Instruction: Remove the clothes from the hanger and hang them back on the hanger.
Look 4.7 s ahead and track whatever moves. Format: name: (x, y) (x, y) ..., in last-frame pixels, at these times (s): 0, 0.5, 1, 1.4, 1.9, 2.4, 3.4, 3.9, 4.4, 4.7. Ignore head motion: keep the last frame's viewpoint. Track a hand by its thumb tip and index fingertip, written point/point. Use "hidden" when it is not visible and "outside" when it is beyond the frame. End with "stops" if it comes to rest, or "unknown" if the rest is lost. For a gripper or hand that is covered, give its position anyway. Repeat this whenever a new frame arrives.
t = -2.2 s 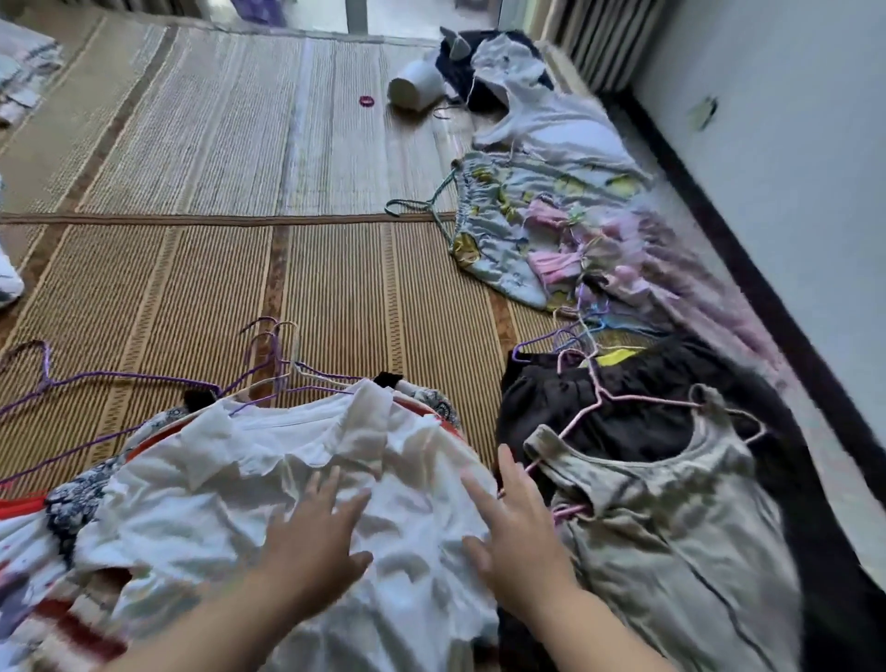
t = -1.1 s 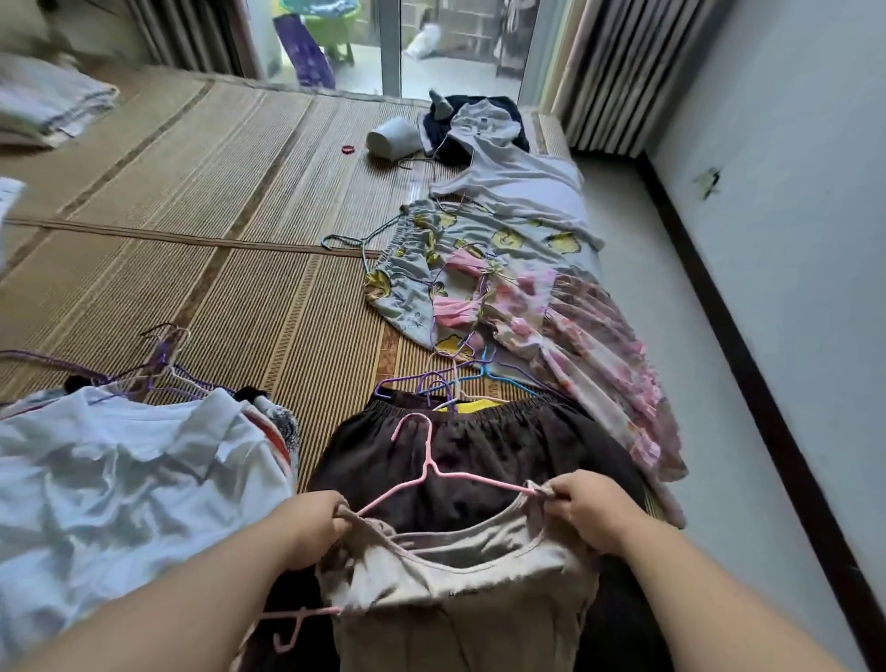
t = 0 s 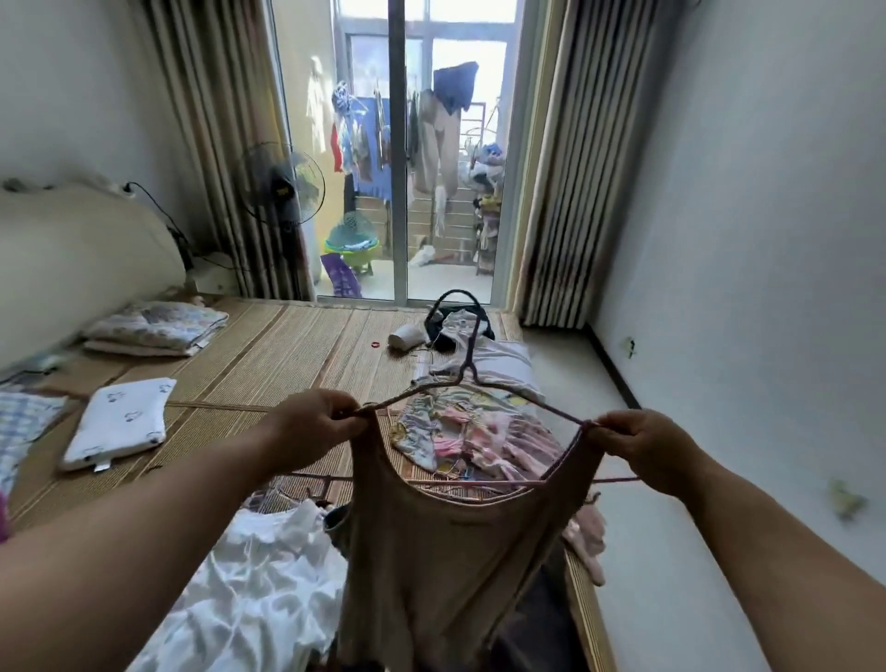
beige tank top on pink hanger: (450, 568) (757, 539) (843, 492) (718, 415) (610, 337) (550, 305) (474, 372) stops
left hand: (366, 423)/(362, 429) (645, 406)/(642, 418) (746, 387)/(743, 392) (658, 339)/(662, 346) (572, 293)/(573, 297) (523, 288)/(528, 291) (437, 353)/(429, 357) (473, 319)/(458, 317) (567, 313)/(547, 309) (600, 338)/(578, 337)
right hand: (586, 434)/(582, 444) (875, 425)/(867, 427) outside (762, 322)/(757, 330) (636, 278)/(631, 284) (552, 258)/(551, 261) (450, 324)/(445, 327) (483, 309)/(468, 303) (561, 303)/(542, 299) (588, 323)/(568, 322)

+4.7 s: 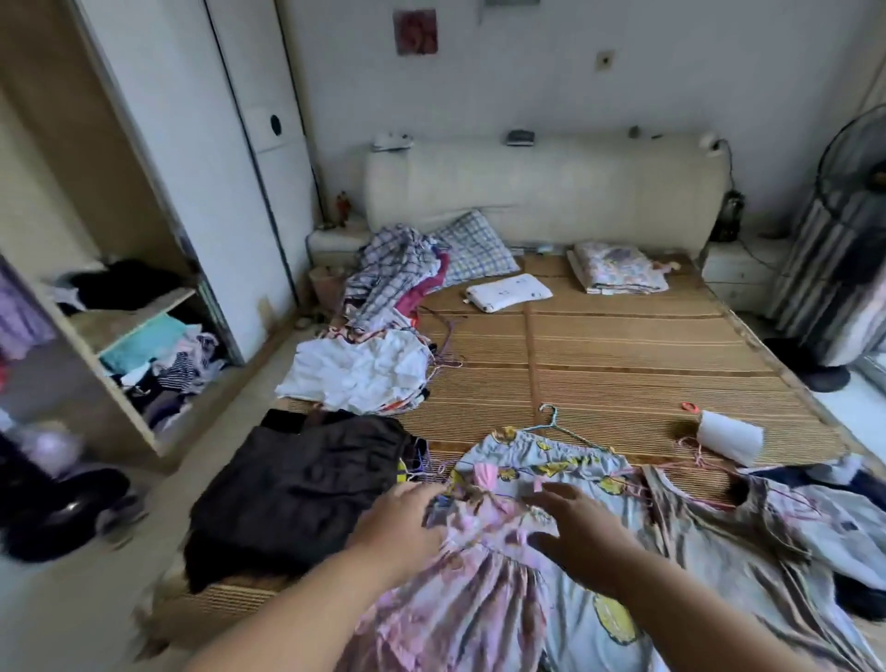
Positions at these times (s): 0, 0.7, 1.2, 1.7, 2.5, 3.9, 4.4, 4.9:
dark brown elastic-waist skirt on hanger: (305, 485) (305, 485) (305, 485) (345, 457) (278, 430) outside outside (420, 534)
left hand: (446, 522)/(445, 478) (232, 464)/(251, 440) (311, 432)/(324, 421) (356, 466)/(369, 459) (316, 379)/(337, 358) (213, 347)/(202, 372) (307, 444)/(316, 457) (423, 411)/(418, 420)
right hand: (523, 531)/(517, 487) (314, 486)/(335, 464) (380, 463)/(399, 451) (399, 492)/(397, 497) (341, 425)/(334, 421) outside (512, 670)/outside (548, 460)/(552, 481)

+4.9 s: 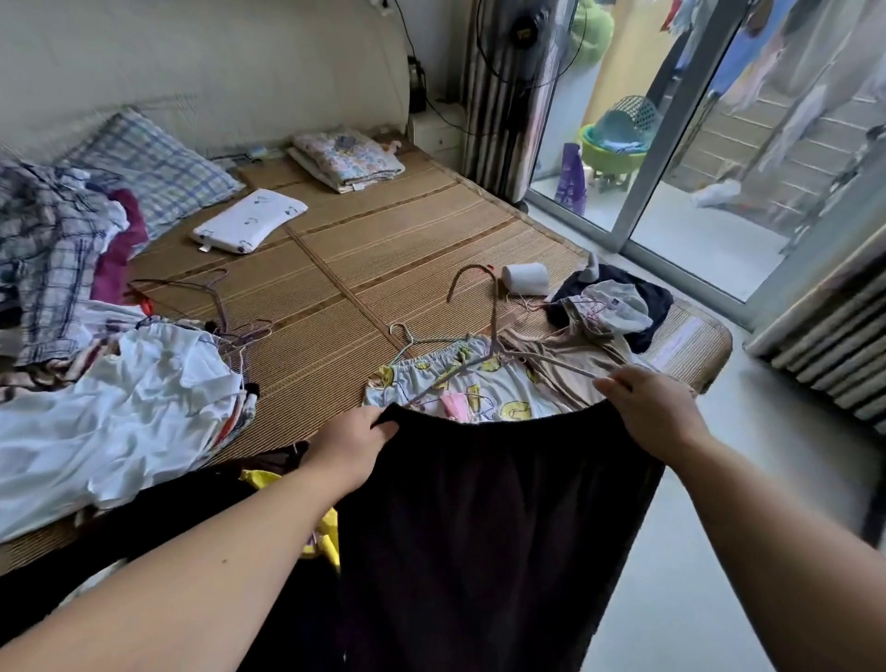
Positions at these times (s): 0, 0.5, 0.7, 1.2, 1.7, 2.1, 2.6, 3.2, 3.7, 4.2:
dark brown elastic-waist skirt on hanger: (491, 547) (442, 479) (443, 482) (457, 497) stops
black T-shirt on purple hanger: (166, 533) (166, 533) (166, 533) (166, 533) (166, 533) (166, 533) (233, 612) (163, 633) outside outside
left hand: (395, 415)/(388, 432) (357, 402)/(352, 414) (370, 410)/(363, 414) (400, 442)/(396, 417) (333, 573)/(341, 525) (212, 628)/(224, 578) (185, 640)/(207, 593) outside outside outside
right hand: (592, 377)/(603, 394) (470, 366)/(477, 373) (462, 380)/(473, 380) (438, 451)/(451, 413) (373, 534)/(384, 479) (272, 605)/(294, 552) (310, 547)/(311, 539) (64, 580)/(39, 569) outside outside

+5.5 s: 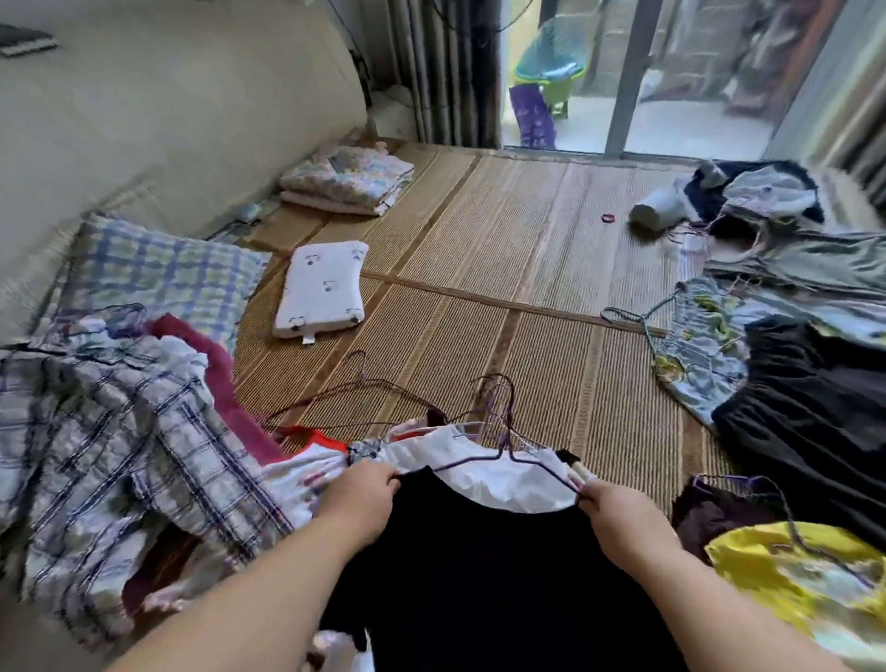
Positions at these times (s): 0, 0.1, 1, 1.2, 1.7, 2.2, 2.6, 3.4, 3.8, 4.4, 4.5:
black T-shirt on purple hanger: (498, 596) (485, 575) (486, 555) stops
pale dress with yellow collar on hanger: (817, 589) (817, 589) (817, 589) (817, 589) (817, 589) outside outside hidden hidden outside outside
left hand: (393, 474)/(391, 486) (396, 463)/(398, 474) (718, 641)/(717, 561) outside/(837, 623) (812, 647)/(790, 588) (747, 575)/(710, 526) outside unknown
right hand: (580, 491)/(568, 482) (557, 483)/(548, 476) outside/(860, 599) outside outside outside/(868, 589) outside unknown

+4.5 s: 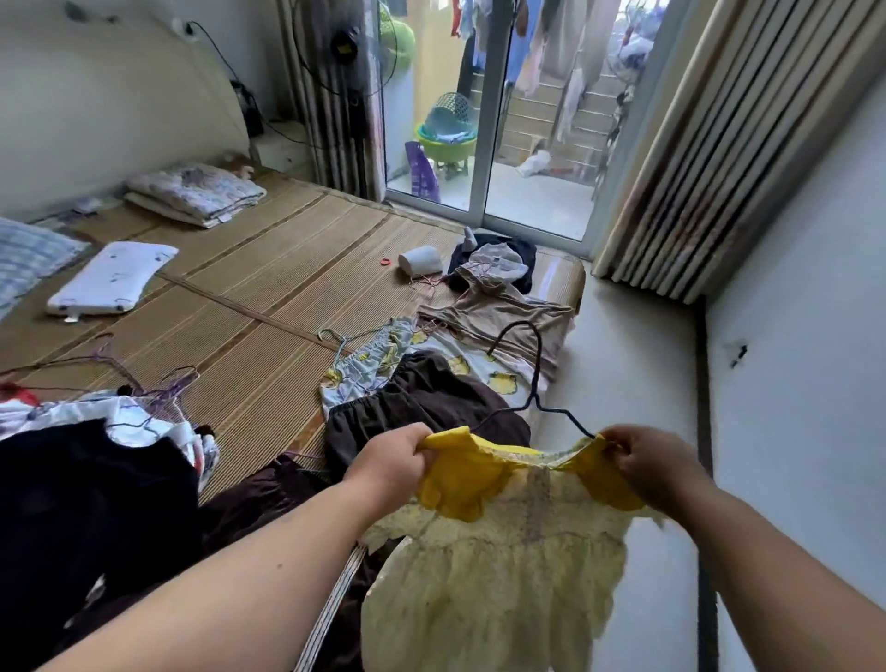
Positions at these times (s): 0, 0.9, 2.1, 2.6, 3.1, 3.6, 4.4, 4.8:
pale dress with yellow collar on hanger: (505, 561) (440, 437) (422, 478) stops
maroon skirt with white stripe on hanger: (263, 506) (263, 506) (263, 506) (263, 506) (196, 620) (192, 642) (151, 638) (164, 628)
left hand: (423, 451)/(433, 459) (361, 387)/(362, 395) (246, 571)/(244, 537) (287, 544)/(287, 499) (232, 631)/(235, 576) (225, 635)/(224, 592) (104, 486)/(111, 457) (7, 577)/(2, 615)
right hand: (617, 447)/(589, 436) (439, 345)/(430, 349) (308, 541)/(302, 507) (334, 542)/(321, 507) (275, 564)/(272, 547) (312, 528)/(308, 528) (146, 450)/(158, 473) (145, 435)/(167, 442)

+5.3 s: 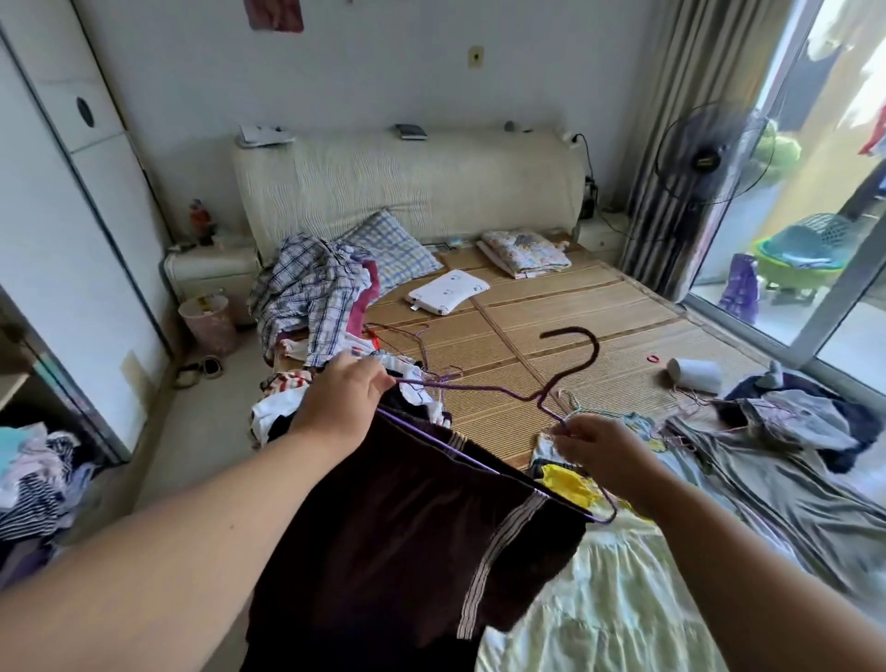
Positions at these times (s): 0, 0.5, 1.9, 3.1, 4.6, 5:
maroon skirt with white stripe on hanger: (408, 554) (285, 474) (308, 411) stops
black trousers on blue hanger: (310, 515) (310, 515) (310, 515) (369, 540) hidden outside
left hand: (383, 375)/(377, 383) (253, 312)/(251, 315) (357, 463)/(372, 443) (390, 465)/(406, 446) outside (854, 555)/(867, 584)
right hand: (553, 445)/(551, 444) (420, 410)/(419, 423) (399, 491)/(434, 474) (437, 540)/(428, 533) unknown

